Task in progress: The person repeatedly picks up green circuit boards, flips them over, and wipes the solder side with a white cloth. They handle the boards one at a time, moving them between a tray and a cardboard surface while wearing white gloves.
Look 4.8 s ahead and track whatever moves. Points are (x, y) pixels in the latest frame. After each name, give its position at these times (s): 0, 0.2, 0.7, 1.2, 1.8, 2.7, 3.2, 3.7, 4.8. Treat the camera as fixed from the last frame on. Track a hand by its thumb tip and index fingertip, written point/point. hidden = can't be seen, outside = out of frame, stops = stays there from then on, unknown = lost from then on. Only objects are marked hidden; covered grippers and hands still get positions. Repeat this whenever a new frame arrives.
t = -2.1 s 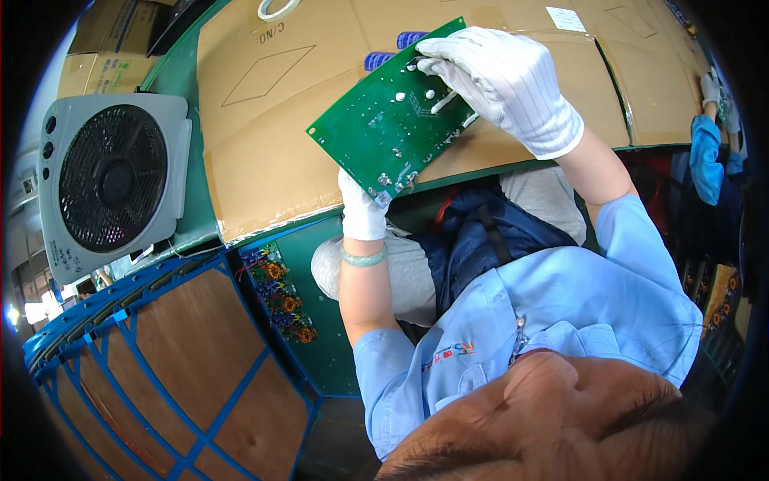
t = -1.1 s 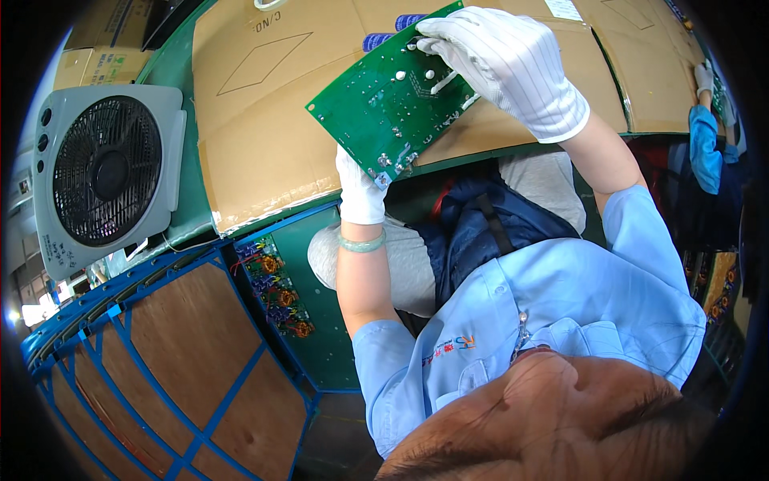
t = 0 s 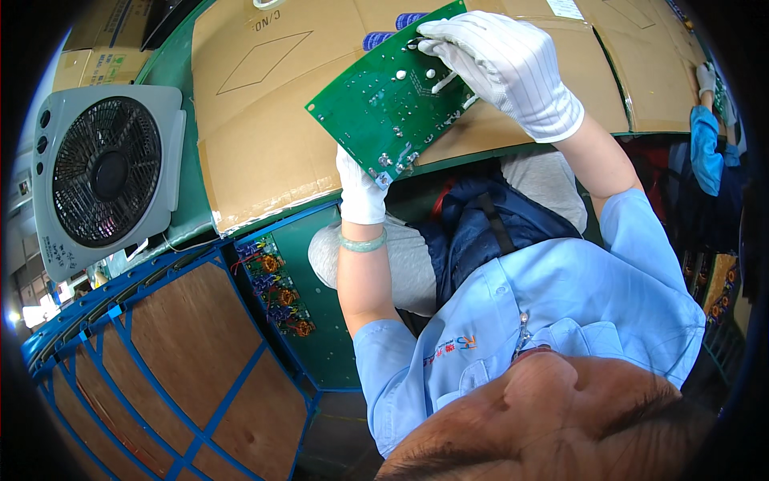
right hand: (442, 49)/(432, 33) (442, 51)/(432, 34) (439, 53)/(434, 37) (445, 48)/(433, 30) (437, 49)/(425, 38) (444, 49)/(434, 40) (493, 23)/(501, 13) (483, 15)/(476, 9) (473, 64)/(463, 65)

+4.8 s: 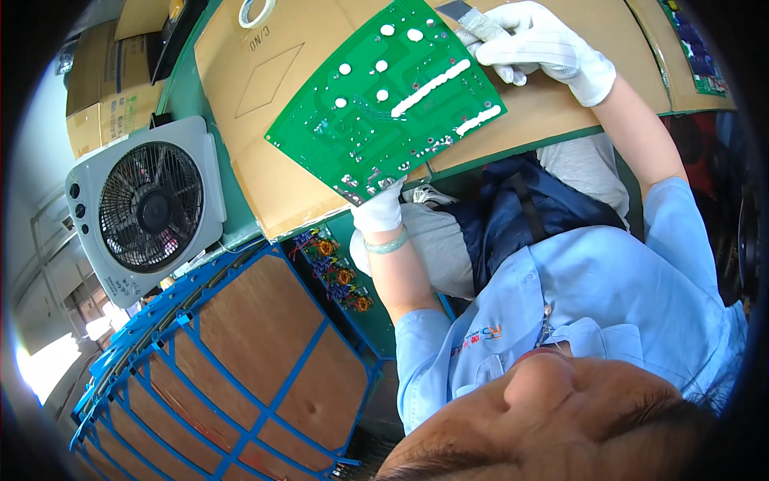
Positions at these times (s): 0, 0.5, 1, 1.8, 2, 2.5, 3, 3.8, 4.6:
flat metal scraper blade: (471, 20) (477, 26) (474, 18) (467, 29) (468, 27) (475, 18) (485, 9) (482, 9) (472, 19)
left hand: (397, 141)/(388, 127) (402, 151)/(380, 130) (387, 140)/(382, 127) (391, 142)/(384, 126) (392, 139)/(383, 122) (400, 145)/(381, 126) (406, 145)/(378, 122) (412, 151)/(387, 125) (408, 166)/(395, 151)
right hand: (468, 59)/(462, 56) (481, 58)/(468, 53) (476, 49)/(463, 46) (469, 48)/(458, 46) (469, 48)/(461, 45) (471, 43)/(465, 38) (488, 30)/(473, 26) (481, 35)/(479, 39) (479, 45)/(464, 39)

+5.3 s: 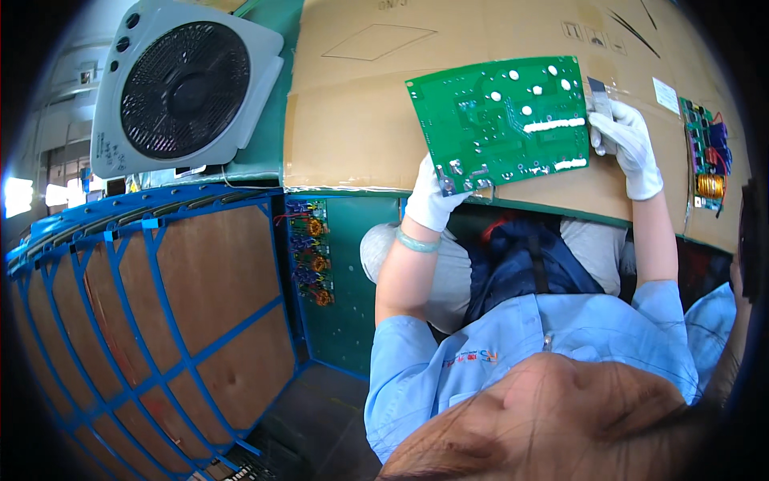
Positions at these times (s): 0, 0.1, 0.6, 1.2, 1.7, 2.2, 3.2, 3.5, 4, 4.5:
green circuit board with copper coil: (502, 124) (498, 124) (491, 124) (490, 123) (488, 126) (485, 129) (491, 129) (494, 123) (498, 121) (449, 117)
flat metal scraper blade: (600, 99) (598, 99) (599, 105) (597, 106) (598, 113) (598, 123) (640, 93) (640, 94) (636, 90) (630, 90)
left hand: (455, 142)/(476, 127) (467, 151)/(478, 132) (481, 171)/(479, 140) (471, 163)/(469, 147) (470, 164)/(473, 144) (467, 173)/(468, 143) (487, 162)/(476, 124) (485, 163)/(471, 125) (460, 147)/(472, 124) (443, 161)/(423, 148)
right hand: (592, 112)/(582, 109) (592, 112)/(581, 108) (591, 121)/(577, 114) (589, 121)/(574, 110) (591, 129)/(578, 124) (590, 139)/(574, 120) (620, 90)/(603, 91) (621, 93)/(607, 98) (616, 88)/(605, 96) (609, 91)/(601, 101)

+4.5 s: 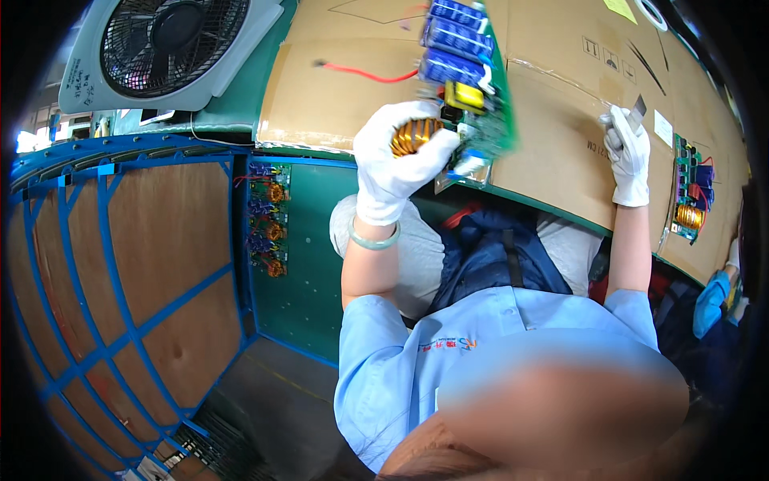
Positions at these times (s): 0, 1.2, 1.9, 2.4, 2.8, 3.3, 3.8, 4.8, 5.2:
green circuit board with copper coil: (465, 90) (430, 106) (251, 255) (286, 287) (269, 284) (270, 290) stops
green circuit board with copper coil: (692, 189) (692, 189) (692, 189) (692, 189) (692, 189) (692, 189) (692, 189) (656, 139) (512, 148)
left hand: (446, 134)/(429, 115) (438, 126)/(425, 118) (281, 248)/(276, 258) (306, 287)/(298, 293) (288, 285)/(275, 292) (317, 276)/(309, 285) (350, 103)/(339, 82) (433, 89)/(430, 76) (426, 94)/(429, 63)
right hand: (615, 109)/(604, 116) (603, 94)/(595, 92) (619, 83)/(616, 80) (642, 77)/(637, 77) (626, 70)/(624, 69) (598, 78)/(602, 66) (611, 152)/(613, 140) (657, 185)/(673, 164) (562, 182)/(554, 131)

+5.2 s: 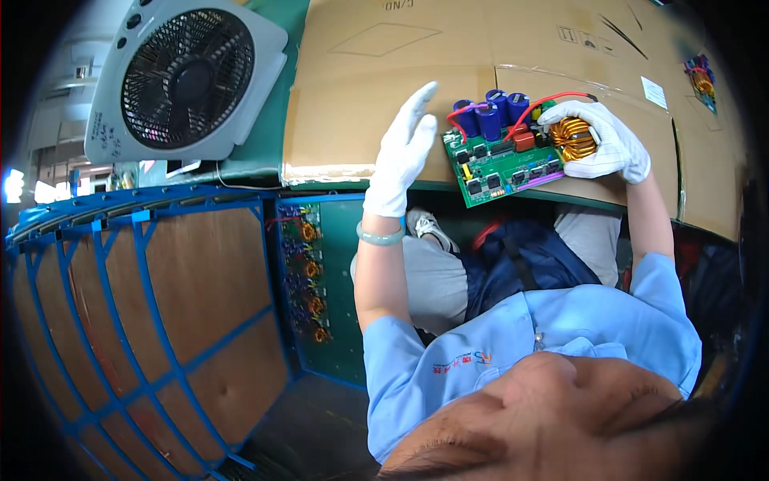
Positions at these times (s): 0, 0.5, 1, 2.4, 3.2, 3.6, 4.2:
green circuit board with copper coil: (517, 149) (522, 143) (524, 148) (520, 148) (520, 145) (530, 135) (533, 137)
left hand: (432, 116)/(429, 88) (497, 148)/(469, 96) (493, 142)/(470, 100) (450, 116)/(453, 91) (494, 154)/(483, 96) (520, 165)/(496, 88) (522, 152)/(503, 95)
right hand: (567, 170)/(550, 124) (572, 165)/(547, 119) (572, 173)/(551, 126) (579, 163)/(553, 110) (572, 159)/(549, 115) (567, 158)/(546, 114) (563, 160)/(540, 112)

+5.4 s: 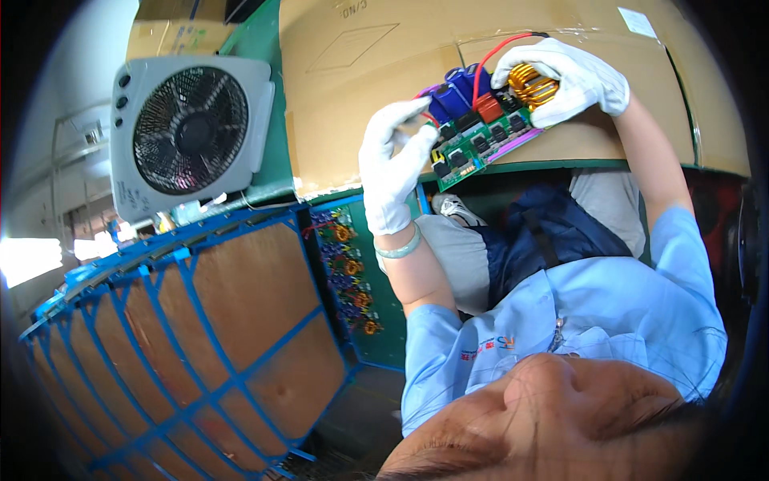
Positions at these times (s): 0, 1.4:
left hand: (435, 133)/(419, 102) (423, 145)/(448, 165)
right hand: (536, 126)/(506, 81) (556, 123)/(521, 78)

